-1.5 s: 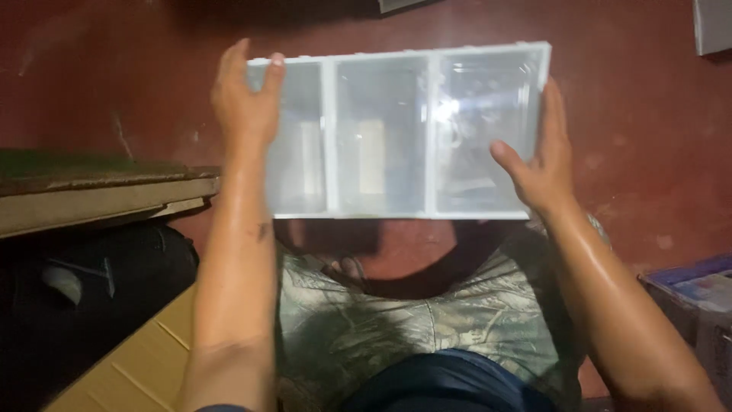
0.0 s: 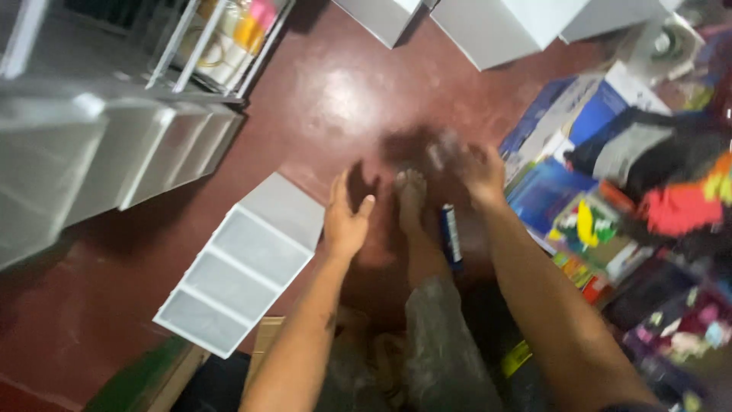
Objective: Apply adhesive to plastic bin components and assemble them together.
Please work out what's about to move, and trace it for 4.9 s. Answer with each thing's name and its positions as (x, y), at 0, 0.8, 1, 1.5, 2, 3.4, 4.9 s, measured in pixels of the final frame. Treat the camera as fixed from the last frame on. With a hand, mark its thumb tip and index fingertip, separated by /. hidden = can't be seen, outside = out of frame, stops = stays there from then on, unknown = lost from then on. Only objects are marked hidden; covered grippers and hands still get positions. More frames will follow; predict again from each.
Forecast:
single white plastic bin: (383, 17) outside (362, 15) (345, 109) (350, 155) (357, 145) (366, 131)
left hand: (371, 199)/(342, 169) outside (308, 49)/(306, 58) (315, 170)/(328, 178) (318, 136)/(301, 137) (334, 131)/(322, 127) (333, 165)/(322, 168)
right hand: (464, 154)/(467, 150) (396, 41)/(420, 14) (392, 100)/(410, 74) (398, 123)/(392, 125) (365, 101)/(376, 82) (366, 143)/(369, 116) (420, 171)/(436, 152)

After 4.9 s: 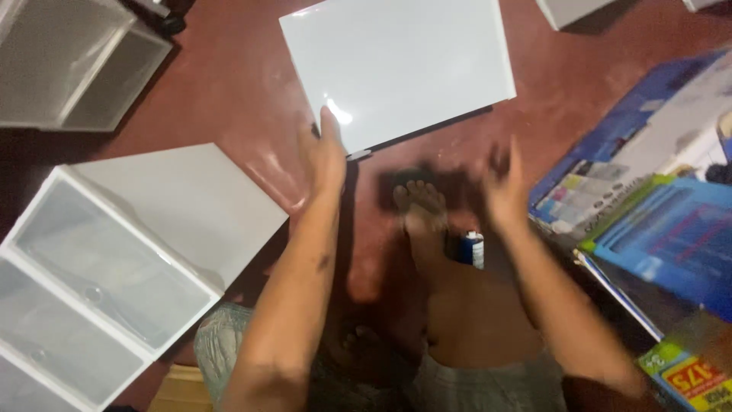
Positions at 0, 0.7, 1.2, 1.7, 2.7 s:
blue caulking gun with white adhesive tube: (472, 251) (487, 210) (485, 111) (510, 46) outside
left hand: (327, 110)/(304, 115) (474, 194)/(467, 168) (455, 82)/(463, 90) (409, 56)/(427, 57) (438, 16)/(459, 22)
right hand: (478, 164)/(516, 137) (495, 243)/(521, 217) (526, 223)/(547, 214) (546, 147)/(521, 137) (576, 62)/(572, 84)

